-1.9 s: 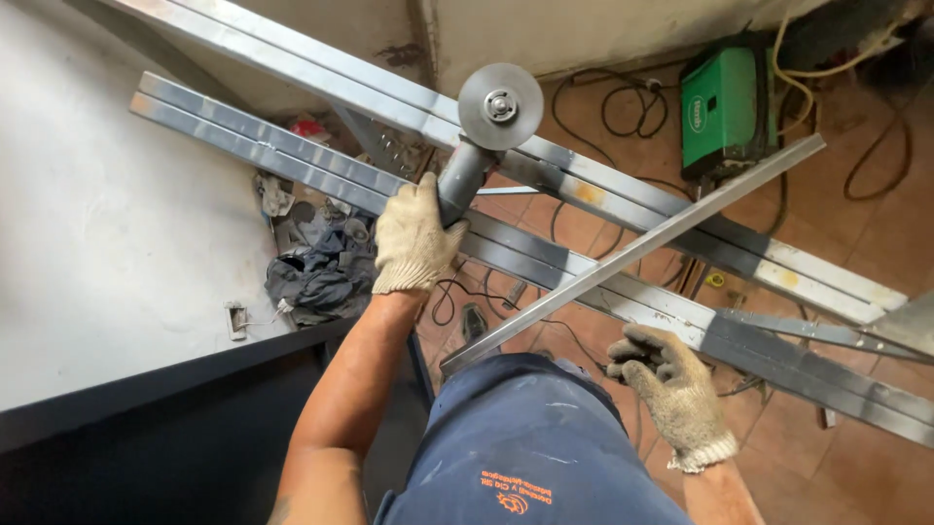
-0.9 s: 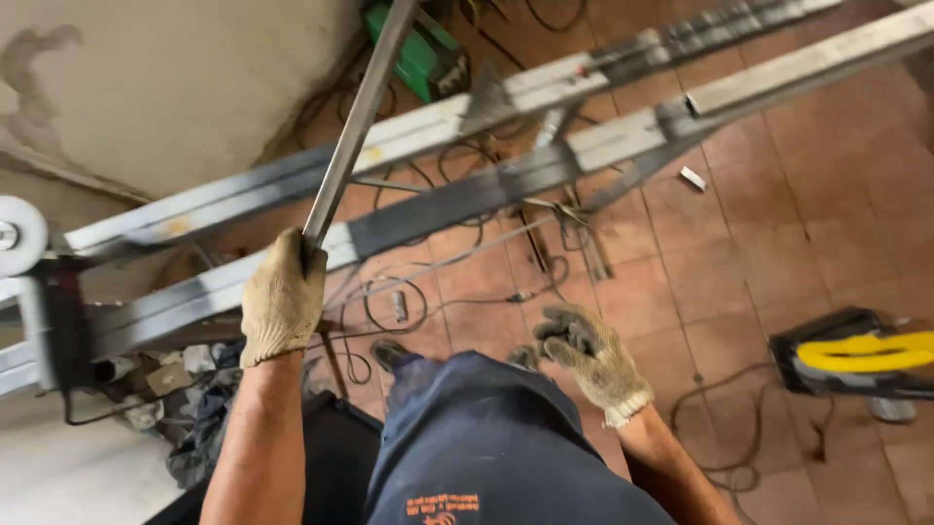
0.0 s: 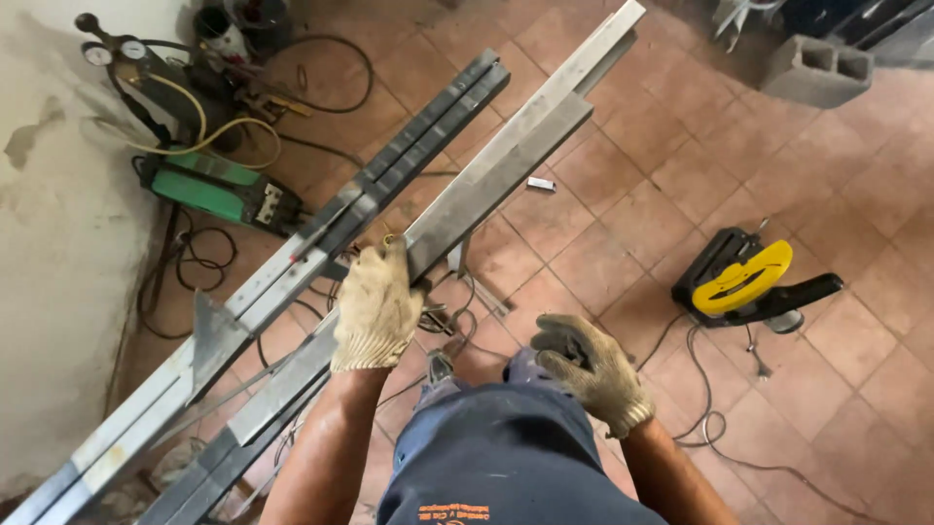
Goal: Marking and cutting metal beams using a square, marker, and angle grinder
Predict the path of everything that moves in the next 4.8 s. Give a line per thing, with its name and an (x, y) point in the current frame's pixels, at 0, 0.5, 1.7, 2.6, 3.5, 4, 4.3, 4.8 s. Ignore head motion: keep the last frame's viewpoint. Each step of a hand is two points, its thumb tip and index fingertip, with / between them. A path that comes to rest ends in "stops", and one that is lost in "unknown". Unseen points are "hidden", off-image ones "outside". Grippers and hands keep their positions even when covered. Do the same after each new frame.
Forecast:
rectangular steel tube: (420, 251) (510, 144) (467, 228) (330, 359) outside outside stops
rectangular steel tube: (537, 99) (537, 99) hidden (360, 353) (366, 331) stops
triangular metal square: (212, 338) (212, 338) (212, 338) (212, 338) (212, 338) (212, 338) (232, 330) (342, 333)
red-capped scribing marker: (309, 244) (309, 244) (309, 244) (309, 244) (309, 244) (309, 244) (323, 250) (408, 302)
left hand: (424, 288)/(398, 247) (530, 159)/(515, 132) (422, 285)/(427, 278) (229, 431)/(222, 401) outside (241, 474)/(219, 451) (277, 374)/(251, 370) (341, 362)/(325, 340)
right hand: (535, 357)/(538, 321) (589, 138)/(591, 89) (516, 206)/(509, 185) (377, 346)/(342, 328) outside (288, 378)/(292, 370) (326, 249)/(316, 240) (391, 314)/(368, 276)

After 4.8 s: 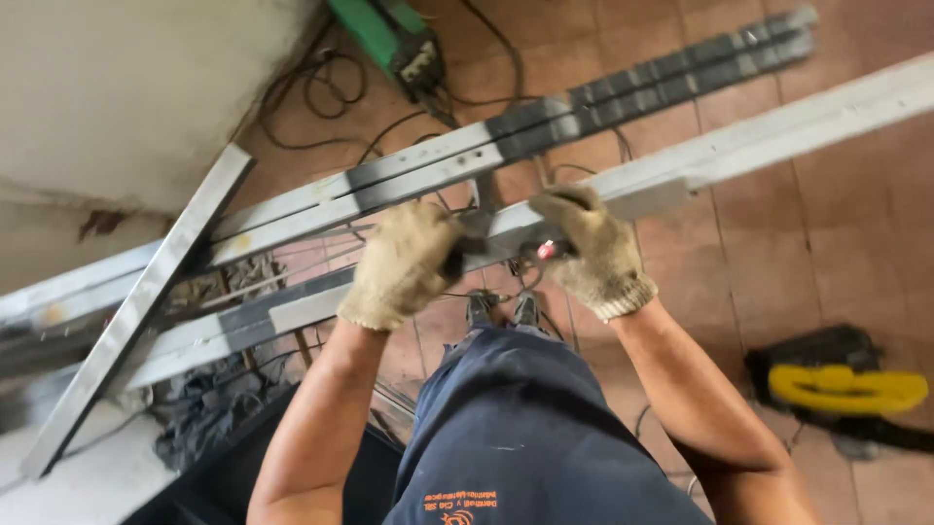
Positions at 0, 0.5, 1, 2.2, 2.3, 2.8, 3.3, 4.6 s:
rectangular steel tube: (489, 248) (477, 260) (542, 236) (582, 214) (578, 212) (578, 220) (578, 211) (561, 212)
triangular metal square: (467, 241) (710, 279) (778, 208) (687, 208) (680, 207) (672, 205) (680, 200) (684, 197)
red-capped scribing marker: (553, 249) (776, 306) (821, 242) (773, 201) (760, 202) (752, 196) (788, 195) (759, 203)
left hand: (456, 270)/(454, 241) (512, 265)/(523, 234) (612, 237)/(589, 199) (704, 172)/(700, 164) (697, 173)/(692, 163) (693, 165)/(682, 161) stops
right hand: (531, 252)/(531, 202) (731, 292)/(733, 302) (785, 214)/(830, 201) (750, 176)/(764, 170) (731, 175)/(747, 170) (726, 172)/(736, 163) (752, 173)/(764, 158) (723, 184)/(739, 176)

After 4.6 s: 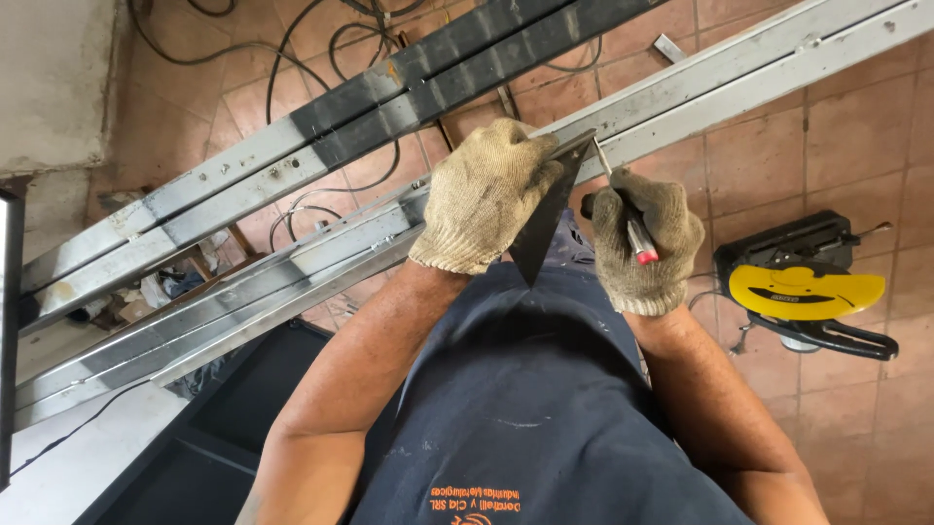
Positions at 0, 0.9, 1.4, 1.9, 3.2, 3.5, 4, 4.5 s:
rectangular steel tube: (379, 258) (380, 259) (379, 259) (378, 260) (356, 281) (349, 293) (354, 284) (331, 294)
triangular metal square: (546, 211) (549, 209) (546, 211) (547, 212) (542, 219) (533, 211) (498, 166) (677, 26)
red-capped scribing marker: (632, 225) (641, 221) (624, 226) (645, 240) (592, 170) (583, 143) (610, 126) (792, 75)
left hand: (558, 180)/(543, 163) (557, 172)/(550, 156) (558, 173)/(544, 160) (555, 175)/(549, 163) (544, 172)/(536, 162) (477, 256)/(498, 217) (494, 244)/(499, 194) (462, 243)/(437, 234)
right hand: (585, 204)/(603, 195) (618, 192)/(626, 179) (602, 198)/(609, 184) (627, 210)/(632, 196) (583, 176)/(570, 128) (585, 156)/(577, 134) (575, 166)/(573, 144) (709, 72)/(732, 88)

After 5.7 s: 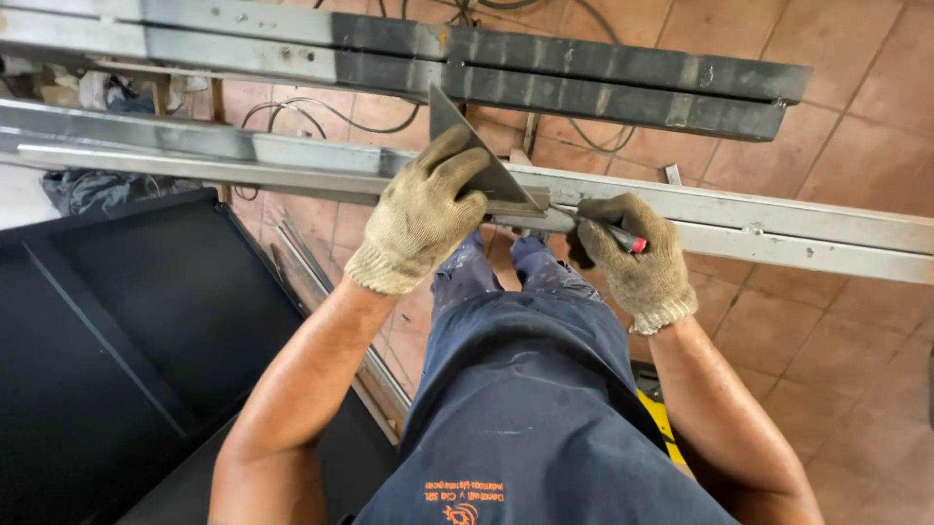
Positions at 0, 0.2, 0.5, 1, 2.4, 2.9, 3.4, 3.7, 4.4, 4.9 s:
rectangular steel tube: (299, 178) (297, 166) (304, 153) (312, 145) (300, 140) (301, 149) (293, 148) (289, 151) (287, 154) (285, 162)
red-capped scribing marker: (613, 232) (619, 238) (615, 240) (617, 244) (615, 239) (646, 264) (621, 246) (626, 258) (617, 251) (633, 263)
left hand: (493, 185)/(488, 190) (480, 181)/(478, 189) (500, 197)/(482, 197) (500, 193)/(484, 190) (492, 185)/(484, 186) (480, 181)/(479, 197) (494, 206)/(484, 194) (494, 200)/(483, 192) (496, 206)/(482, 194) (482, 189)/(475, 204)
right hand: (575, 225)/(579, 208) (574, 228)/(596, 204) (563, 232)/(591, 205) (566, 244)/(588, 213) (579, 244)/(581, 226) (600, 260)/(604, 270) (578, 245)/(582, 222) (589, 263)/(598, 244) (568, 242)/(578, 224) (597, 264)/(605, 252)

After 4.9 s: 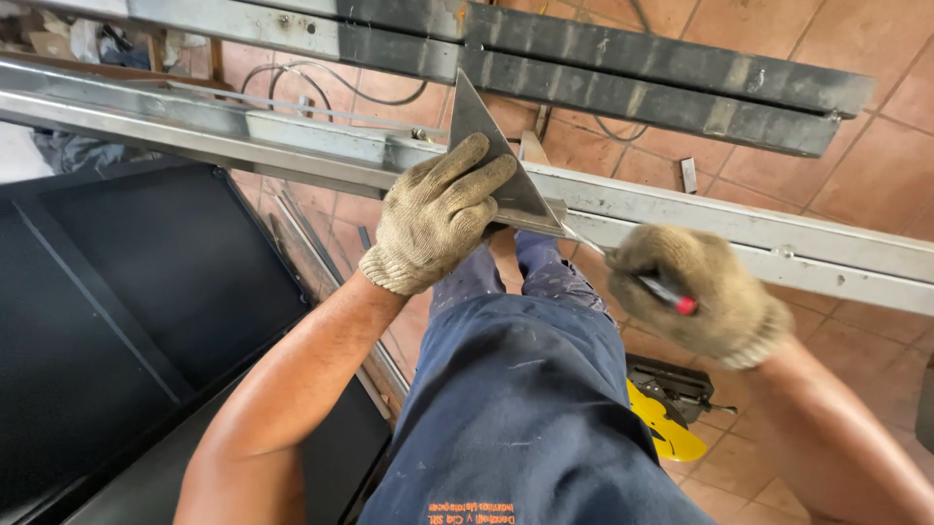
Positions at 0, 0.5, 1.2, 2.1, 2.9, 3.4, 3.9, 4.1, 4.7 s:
rectangular steel tube: (274, 159) (263, 187) (241, 176) (303, 181) (320, 191) (294, 214) (279, 218) stops
triangular metal square: (493, 163) (456, 175) (631, 242) (502, 267) (520, 212) (500, 257) (508, 245) (508, 253) (513, 259)
red-capped scribing marker: (654, 287) (715, 310) (718, 329) (665, 282) (601, 280) (625, 307) (624, 334) stops
left hand: (493, 195)/(485, 211) (488, 226)/(439, 235) (402, 223)/(405, 168) (456, 265)/(447, 258) (501, 248)/(514, 195) (480, 309)/(508, 241) (472, 308)/(507, 213) (473, 318)/(508, 220) (475, 323)/(510, 227)
right hand: (614, 284)/(624, 272) (671, 283)/(672, 292) (674, 305)/(666, 296) (605, 283)/(608, 242) (571, 269)/(574, 254) (576, 290)/(605, 232) (575, 307)/(607, 247) (577, 300)/(602, 249) (577, 311)/(597, 245)

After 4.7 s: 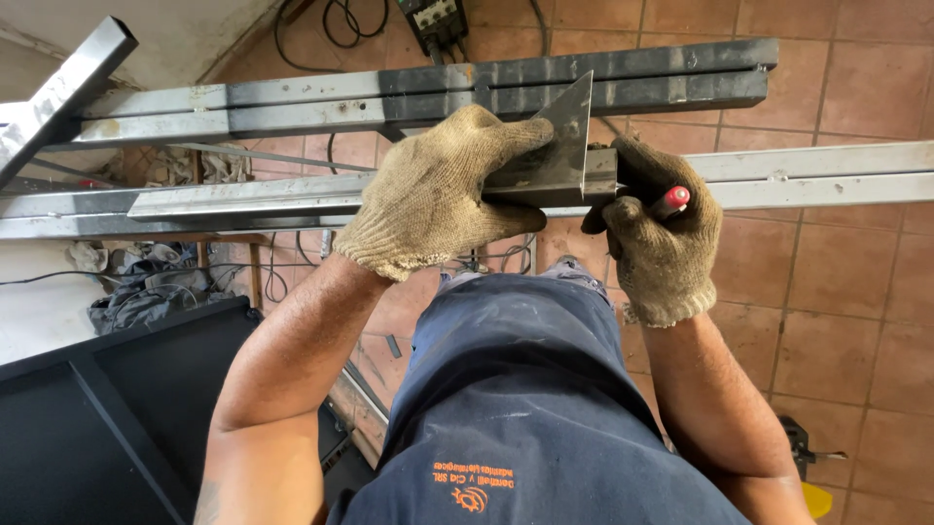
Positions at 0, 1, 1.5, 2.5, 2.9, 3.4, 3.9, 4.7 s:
rectangular steel tube: (365, 194) (369, 197) (370, 200) (366, 195) (363, 196) (371, 194) (338, 201) (377, 200)
triangular metal square: (558, 149) (549, 152) (550, 159) (555, 163) (556, 161) (557, 153) (510, 166) (562, 211)
red-capped scribing marker: (665, 204) (663, 208) (661, 213) (665, 209) (667, 209) (667, 210) (659, 221) (650, 238)
left hand: (540, 218)/(549, 126) (534, 230)/(537, 123) (538, 229)/(550, 132) (539, 232)/(555, 133) (540, 230)/(553, 131) (529, 210)/(551, 130) (461, 255)/(462, 169) (522, 228)/(555, 164)
right hand: (620, 208)/(618, 144) (610, 205)/(622, 148) (611, 214)/(621, 155) (611, 211)/(619, 160) (613, 209)/(621, 157) (612, 212)/(622, 157) (607, 212)/(604, 167) (603, 247)/(605, 206)

